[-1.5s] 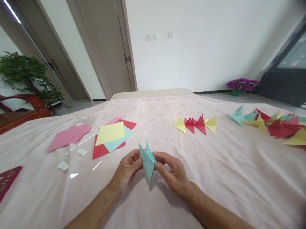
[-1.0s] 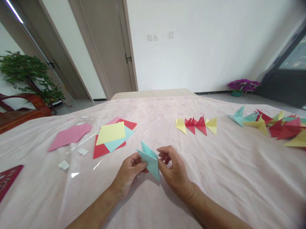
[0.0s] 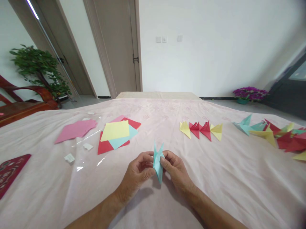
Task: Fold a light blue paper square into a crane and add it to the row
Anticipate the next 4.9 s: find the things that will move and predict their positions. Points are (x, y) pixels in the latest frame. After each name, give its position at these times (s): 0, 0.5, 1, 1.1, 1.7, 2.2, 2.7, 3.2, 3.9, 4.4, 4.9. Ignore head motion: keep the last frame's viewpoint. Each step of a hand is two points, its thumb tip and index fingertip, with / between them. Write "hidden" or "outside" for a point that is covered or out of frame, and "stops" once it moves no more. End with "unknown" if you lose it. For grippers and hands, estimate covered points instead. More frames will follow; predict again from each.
light blue folded paper crane: (158, 162) (157, 164) (155, 164) (156, 164) (156, 168) (153, 168) (152, 167) (152, 163) (152, 168) (152, 170) (153, 173)
left hand: (156, 168)/(155, 165) (156, 166)/(156, 166) (158, 167)/(154, 166) (158, 166)/(154, 166) (157, 168)/(153, 169) (157, 167)/(150, 158) (156, 165)/(150, 161) (153, 164)/(148, 162) (156, 166)/(147, 166) (155, 163)/(148, 170) (157, 165)/(154, 168)
right hand: (161, 158)/(160, 164) (160, 158)/(160, 165) (159, 159)/(159, 164) (159, 159)/(159, 164) (158, 159)/(160, 164) (154, 164)/(158, 165) stops

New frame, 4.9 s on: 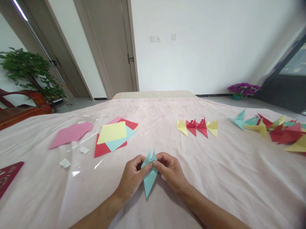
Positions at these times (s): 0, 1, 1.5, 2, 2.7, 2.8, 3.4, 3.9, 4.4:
light blue folded paper crane: (150, 173) (152, 180) (154, 179) (153, 179) (153, 179) (153, 179) (150, 179) stops
left hand: (154, 164)/(151, 168) (157, 171)/(152, 174) (159, 171)/(155, 174) (158, 169)/(153, 174) (159, 171)/(157, 172) (158, 172)/(157, 172) (158, 174)/(159, 171) (157, 170)/(157, 172) (157, 169)/(153, 172)
right hand: (152, 163)/(154, 165) (150, 171)/(155, 168) (153, 165)/(157, 166) (155, 163)/(159, 169) (157, 160)/(157, 163) (157, 160)/(158, 163) (158, 161)/(160, 164) (159, 158)/(160, 162) (157, 160)/(158, 162)

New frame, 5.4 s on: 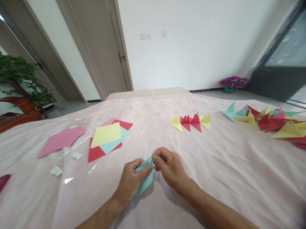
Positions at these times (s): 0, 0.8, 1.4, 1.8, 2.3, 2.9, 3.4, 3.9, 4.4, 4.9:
light blue folded paper crane: (145, 176) (144, 167) (145, 171) (145, 173) (145, 175) (145, 173) (146, 170) (144, 168) (148, 160) (150, 162)
left hand: (153, 166)/(148, 173) (148, 165)/(148, 170) (146, 163)/(147, 165) (146, 161)/(145, 165) (149, 161)/(143, 167) (145, 158)/(141, 163) (147, 160)/(145, 166) (144, 156)/(142, 162) (141, 154)/(138, 142) (140, 165)/(150, 156)
right hand: (153, 156)/(153, 162) (148, 159)/(150, 160) (146, 160)/(150, 162) (149, 159)/(150, 163) (149, 158)/(150, 162) (147, 158)/(148, 160) (148, 155)/(148, 159) (146, 159)/(148, 156) (151, 160)/(152, 148) (157, 157)/(149, 154)

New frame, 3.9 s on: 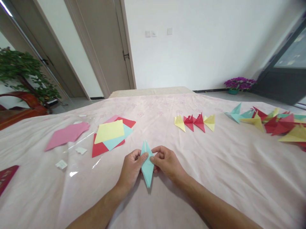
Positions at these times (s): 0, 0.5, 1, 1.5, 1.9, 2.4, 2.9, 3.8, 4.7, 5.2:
light blue folded paper crane: (147, 165) (151, 158) (152, 160) (152, 160) (152, 160) (151, 159) (151, 158) (152, 161) (152, 160) (151, 149)
left hand: (148, 153)/(146, 160) (144, 151)/(142, 140) (143, 163)/(153, 154) (148, 161)/(151, 156) (148, 157)/(149, 157) (147, 153)/(146, 157) (147, 153)/(147, 149) (148, 156)/(152, 146) (149, 152)/(157, 148) (148, 148)/(145, 146)
right hand: (150, 157)/(152, 154) (154, 158)/(155, 146) (160, 156)/(153, 152) (159, 157)/(153, 159) (158, 156)/(154, 158) (157, 151)/(158, 155) (155, 152)/(158, 152) (154, 154)/(156, 154) (162, 148)/(158, 148) (167, 148)/(161, 142)

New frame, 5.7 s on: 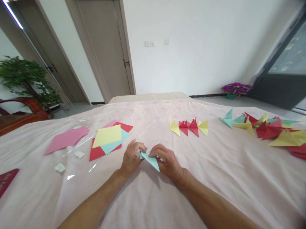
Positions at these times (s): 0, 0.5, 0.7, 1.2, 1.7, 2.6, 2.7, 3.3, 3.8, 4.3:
light blue folded paper crane: (151, 159) (148, 164) (148, 163) (146, 155) stops
left hand: (149, 153)/(145, 153) (144, 159)/(144, 163) (143, 163)/(145, 165) (141, 161)/(141, 164) (145, 159)/(142, 161) (141, 157)/(140, 161) (140, 157)/(140, 161) (141, 156)/(146, 148) (143, 159)/(149, 150) (143, 158)/(148, 149)
right hand: (154, 157)/(149, 157) (151, 162)/(151, 164) (152, 162)/(150, 164) (151, 158)/(152, 161) (151, 155)/(153, 159) (153, 156)/(154, 158) (153, 156)/(154, 158) (151, 156)/(149, 156) (150, 156)/(147, 156) (152, 155)/(151, 154)

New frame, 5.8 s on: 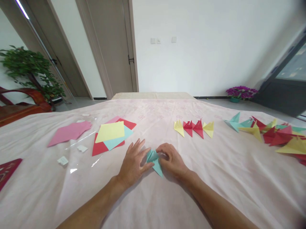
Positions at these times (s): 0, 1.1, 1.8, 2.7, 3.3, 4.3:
left hand: (152, 162)/(150, 150) (151, 156)/(155, 150) (152, 160)/(150, 155) (152, 155)/(151, 158) (155, 148)/(154, 150) (154, 147)/(152, 149)
right hand: (163, 159)/(156, 154) (158, 161)/(153, 159) (157, 160)/(155, 157) (160, 154)/(161, 158) (161, 151)/(160, 150) (157, 148)/(158, 150)

